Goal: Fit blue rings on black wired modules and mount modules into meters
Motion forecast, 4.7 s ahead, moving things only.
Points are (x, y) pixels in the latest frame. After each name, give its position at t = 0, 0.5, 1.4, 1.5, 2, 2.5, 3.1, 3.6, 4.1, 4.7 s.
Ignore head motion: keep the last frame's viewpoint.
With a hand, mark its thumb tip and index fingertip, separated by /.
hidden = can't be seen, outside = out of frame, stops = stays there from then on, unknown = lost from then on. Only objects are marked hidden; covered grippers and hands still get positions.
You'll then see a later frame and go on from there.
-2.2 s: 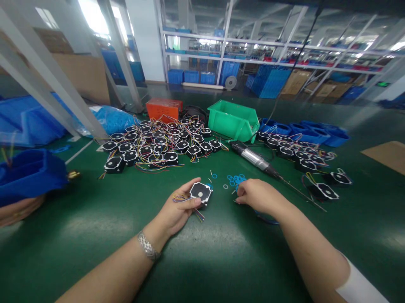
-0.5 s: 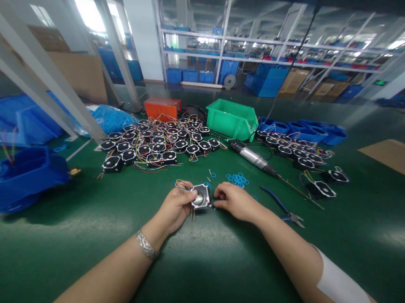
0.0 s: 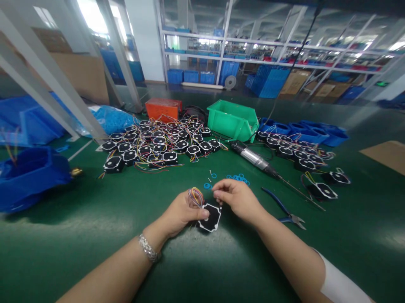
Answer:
black wired module: (209, 217) (209, 222) (222, 181) (232, 161) (237, 163) stops
black wired module: (324, 192) (324, 192) (324, 192) (324, 192) (310, 182) (292, 171) (201, 199) (204, 206) (205, 210) (200, 200)
left hand: (210, 214)/(202, 202) (211, 216)/(205, 205) (201, 193)/(202, 198) (200, 190)/(202, 196) (202, 192)/(204, 199) (204, 196)/(211, 203) (202, 194)/(206, 194) (202, 192)/(209, 199) (204, 193)/(209, 199) (199, 187)/(206, 198)
right hand: (213, 193)/(212, 191) (209, 201)/(207, 203) (218, 189)/(218, 172) (229, 168)/(234, 156) (301, 174)/(317, 166) (289, 179)/(292, 165) (242, 185)/(241, 184) (241, 182)/(241, 185) (208, 198)/(209, 200) (253, 190)/(249, 189)

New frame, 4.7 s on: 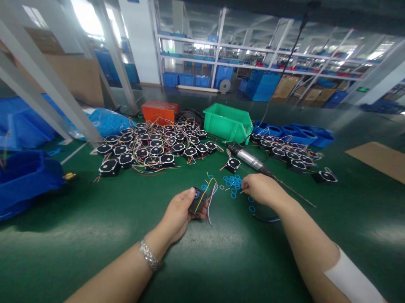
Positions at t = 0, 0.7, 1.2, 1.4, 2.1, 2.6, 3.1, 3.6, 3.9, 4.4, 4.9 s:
black wired module: (198, 201) (189, 188) (196, 196) (197, 197) (191, 193) (197, 198) (200, 204) (198, 199) (188, 187) (189, 188) (194, 197)
left hand: (197, 188)/(204, 198) (193, 189)/(187, 177) (200, 203)/(195, 187) (201, 204)/(196, 189) (200, 202)/(191, 184) (204, 211)/(198, 187) (208, 219)/(206, 194) (205, 212)/(199, 188) (195, 195)/(188, 178) (188, 189)/(187, 179) (196, 197)/(194, 187)
right hand: (248, 190)/(245, 189) (228, 180)/(227, 181) (214, 193)/(215, 193) (213, 192)/(211, 193) (230, 186)/(227, 185) (226, 186)/(225, 187) (214, 193)/(210, 193) (215, 192)/(207, 190) (216, 173)/(216, 174) (209, 172)/(209, 172) (214, 178)/(214, 180)

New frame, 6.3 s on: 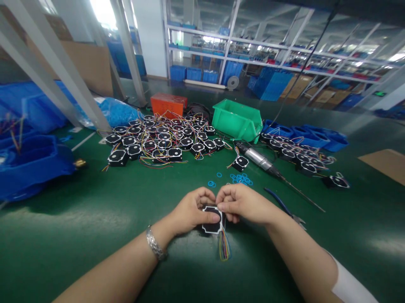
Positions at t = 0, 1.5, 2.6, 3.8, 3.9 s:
black wired module: (213, 220) (209, 222) (271, 173) (240, 160) (240, 160)
black wired module: (337, 182) (337, 182) (337, 182) (332, 177) (302, 177)
left hand: (221, 220)/(215, 202) (215, 217)/(216, 186) (216, 199)/(217, 191) (213, 197)/(218, 198) (213, 197)/(219, 200)
right hand: (217, 208)/(218, 207) (211, 202)/(202, 204) (272, 178)/(276, 170) (314, 177)/(322, 174) (292, 183)/(296, 171)

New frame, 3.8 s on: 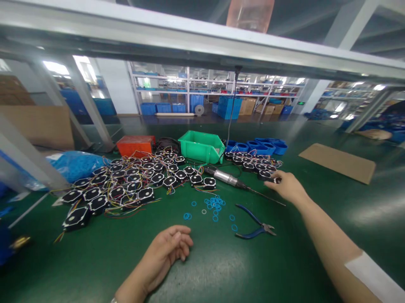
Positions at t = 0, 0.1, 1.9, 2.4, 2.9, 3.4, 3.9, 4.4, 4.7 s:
black wired module: (277, 179) (251, 188) hidden (173, 225) (173, 225) (171, 228) (169, 227) (172, 226) (174, 226)
right hand: (266, 182)/(271, 178) (246, 196)/(248, 183) unknown

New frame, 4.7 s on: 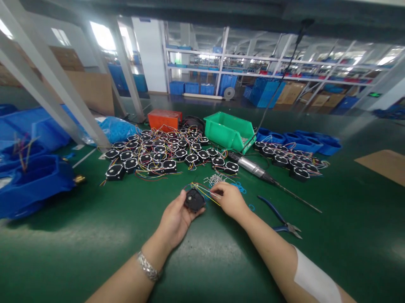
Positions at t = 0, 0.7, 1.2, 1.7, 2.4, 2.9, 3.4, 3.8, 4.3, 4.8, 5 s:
black wired module: (194, 200) (203, 211) (191, 204) (189, 205) (192, 197) (197, 200) (193, 197) stops
left hand: (186, 191)/(195, 190) (202, 203)/(209, 202) (192, 196)/(196, 197) (194, 200)/(192, 197) (197, 205)/(185, 186) (202, 210)/(194, 194) (198, 204)/(191, 193) stops
right hand: (212, 193)/(211, 192) (203, 204)/(203, 207) (232, 179)/(230, 174) (225, 187)/(216, 182) (220, 185)/(221, 186) (212, 188)/(213, 190) (208, 192)/(208, 194) (207, 198)/(205, 199) (206, 196)/(204, 199) (205, 197)/(200, 197) (205, 197)/(200, 196)

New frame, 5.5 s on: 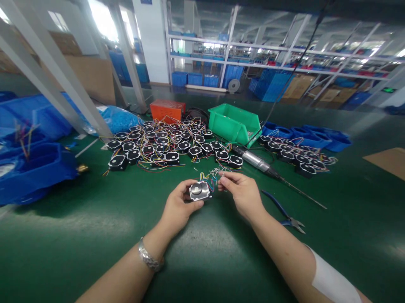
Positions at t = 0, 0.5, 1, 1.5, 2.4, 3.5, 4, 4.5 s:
black wired module: (200, 191) (197, 191) (200, 197) (200, 197) (205, 210) (196, 198) stops
left hand: (203, 202)/(198, 183) (201, 200)/(195, 183) (203, 196)/(199, 186) (203, 195)/(193, 183) (208, 206)/(204, 195) (197, 191)/(196, 186) (196, 189)/(195, 188) (194, 189)/(194, 188)
right hand: (220, 178)/(216, 174) (219, 179)/(218, 178) (212, 190)/(211, 191) (216, 190)/(208, 188) (210, 193)/(214, 193) (206, 195)/(209, 195) (208, 194)/(209, 196) (208, 198)/(201, 197)

